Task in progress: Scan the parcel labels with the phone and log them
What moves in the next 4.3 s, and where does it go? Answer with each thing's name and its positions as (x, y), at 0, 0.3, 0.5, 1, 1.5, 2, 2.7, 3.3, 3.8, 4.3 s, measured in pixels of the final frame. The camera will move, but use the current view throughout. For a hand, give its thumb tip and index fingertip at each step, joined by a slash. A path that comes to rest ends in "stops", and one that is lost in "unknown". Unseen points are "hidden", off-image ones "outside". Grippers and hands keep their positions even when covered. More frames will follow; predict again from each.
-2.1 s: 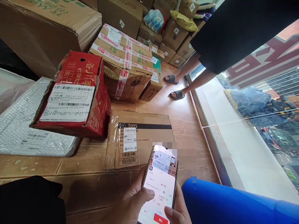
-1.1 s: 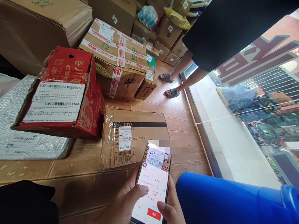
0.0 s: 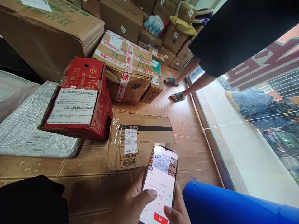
black smartphone: (158, 186) (158, 186) (159, 186) (158, 189) (160, 191) (159, 192) (160, 193) (161, 193) (159, 192) (158, 191)
left hand: (157, 191)/(160, 164) (158, 191)/(161, 164) (159, 191)/(161, 166) (160, 192)/(158, 166) (163, 195)/(162, 168) (162, 198)/(157, 167) (157, 183)/(152, 163) (153, 194)/(153, 162) (151, 193)/(153, 162) (151, 188)/(155, 162)

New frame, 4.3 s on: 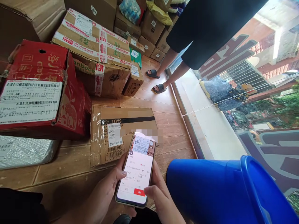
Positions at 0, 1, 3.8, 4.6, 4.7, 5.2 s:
right hand: (145, 190)/(142, 153) (140, 204)/(141, 155) unknown

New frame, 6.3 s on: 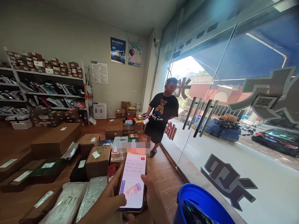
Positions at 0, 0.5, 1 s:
left hand: (125, 203)/(118, 164) (123, 205)/(122, 164) (121, 205)/(125, 161)
right hand: (141, 172)/(133, 166) (147, 162)/(135, 164) (142, 168)/(136, 164)

